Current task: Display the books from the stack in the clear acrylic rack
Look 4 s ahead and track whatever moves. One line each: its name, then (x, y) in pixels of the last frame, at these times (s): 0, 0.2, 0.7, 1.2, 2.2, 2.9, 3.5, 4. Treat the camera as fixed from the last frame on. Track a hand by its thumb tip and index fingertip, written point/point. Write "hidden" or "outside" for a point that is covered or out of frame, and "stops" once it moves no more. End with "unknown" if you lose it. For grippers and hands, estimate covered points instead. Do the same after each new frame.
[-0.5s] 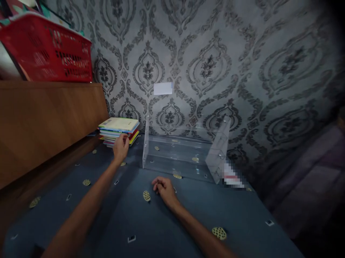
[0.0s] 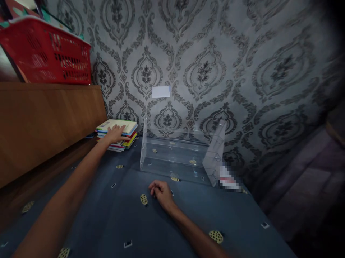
cream and green paperback book: (117, 126) (118, 126) (117, 126) (115, 128) (111, 133) (106, 162) (106, 177) (126, 194)
right hand: (154, 190)/(148, 190) (154, 190)/(148, 190) (154, 190)/(148, 190) (154, 190)/(148, 191) (153, 190)/(148, 190) (153, 190)/(147, 191) (153, 189)/(147, 189) (157, 183)/(151, 181)

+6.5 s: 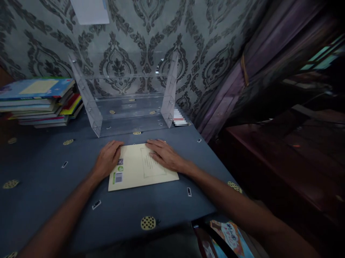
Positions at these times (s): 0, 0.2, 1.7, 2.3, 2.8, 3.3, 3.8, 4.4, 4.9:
cream and green paperback book: (141, 166) (141, 166) (147, 160) (145, 163) (144, 160) (146, 159) (145, 161) (147, 158) (147, 160)
left hand: (120, 148)/(125, 146) (121, 148)/(125, 145) (122, 141)/(124, 140) (120, 140)/(123, 141) (110, 133)/(118, 136) (122, 143)/(124, 139) (125, 147)/(126, 140) (157, 178)/(161, 165) (152, 181)/(159, 168)
right hand: (150, 154)/(143, 145) (154, 152)/(147, 144) (157, 146)/(150, 143) (124, 195)/(114, 186) (119, 168)/(113, 158) (124, 160)/(124, 145) (167, 148)/(163, 138) (167, 159)/(164, 136) (164, 144)/(164, 142)

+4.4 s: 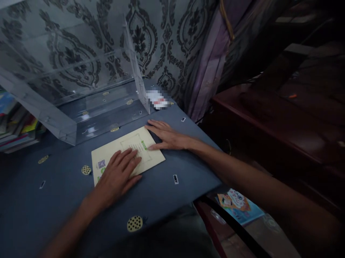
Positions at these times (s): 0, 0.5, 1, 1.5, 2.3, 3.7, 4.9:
cream and green paperback book: (127, 156) (128, 157) (115, 167) (116, 167) (117, 164) (113, 167) (115, 169)
left hand: (140, 174)/(142, 159) (135, 179)/(141, 162) (95, 172)/(104, 157) (104, 156)/(107, 146) (103, 156)/(107, 145) (101, 155)/(99, 146) (101, 157)/(101, 142)
right hand: (148, 150)/(144, 126) (144, 135)/(145, 133) (136, 177)/(146, 174) (106, 157)/(101, 154) (126, 154)/(122, 141) (141, 200)/(128, 182) (122, 162)/(119, 143)

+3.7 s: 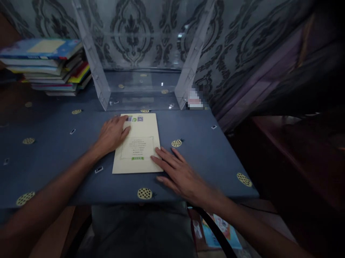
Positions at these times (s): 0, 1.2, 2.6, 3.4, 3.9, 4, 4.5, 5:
cream and green paperback book: (138, 141) (143, 141) (144, 131) (145, 137) stops
left hand: (129, 127)/(128, 118) (136, 127)/(131, 115) (127, 139)/(135, 138) (132, 136)/(138, 127) (134, 136)/(139, 127) (134, 135)/(138, 127) (133, 134)/(138, 126) (133, 131)/(131, 120)
right hand: (156, 177)/(149, 159) (148, 140)/(149, 122) (161, 131)/(155, 125) (156, 132)/(146, 129) (145, 128)/(145, 114) (149, 127)/(151, 112) (161, 166)/(154, 124) (164, 169)/(154, 127)

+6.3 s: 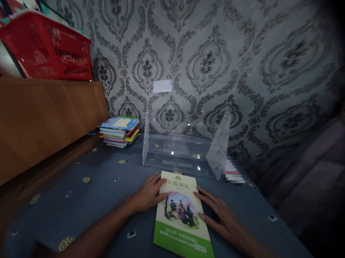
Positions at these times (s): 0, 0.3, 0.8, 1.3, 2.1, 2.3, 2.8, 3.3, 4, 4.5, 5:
left hand: (168, 196)/(167, 182) (167, 195)/(167, 182) (167, 194)/(167, 182) (162, 185)/(163, 176) (159, 174)/(161, 170) (159, 175)/(162, 171) (160, 176)/(163, 172) (157, 177)/(162, 170) (157, 178)/(162, 171) stops
right hand: (199, 213)/(193, 194) (202, 211)/(196, 192) (208, 205)/(202, 191) (204, 203)/(197, 189) (200, 193)/(193, 181) (196, 187)/(189, 179) (194, 188)/(190, 178) (197, 188)/(190, 179) (200, 186)/(192, 182) (195, 188)/(191, 184) (194, 190)/(192, 184)

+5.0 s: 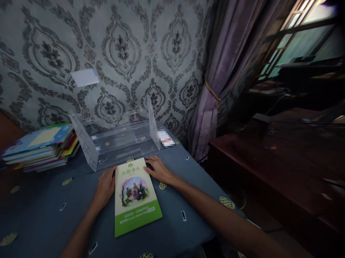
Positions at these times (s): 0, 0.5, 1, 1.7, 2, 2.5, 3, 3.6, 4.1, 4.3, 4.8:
left hand: (114, 177)/(117, 167) (115, 173)/(116, 166) (120, 177)/(121, 169) (119, 175)/(118, 171) (118, 173)/(121, 170) (122, 177)/(123, 167) (120, 177)/(122, 168) (117, 175)/(121, 170) (115, 170)/(123, 169) stops
right hand: (144, 168)/(143, 163) (144, 170)/(142, 164) (143, 170)/(142, 165) (141, 170)/(141, 169) (144, 170)/(145, 171) (145, 165)/(148, 168) (145, 165)/(146, 167) (144, 167)/(143, 167) stops

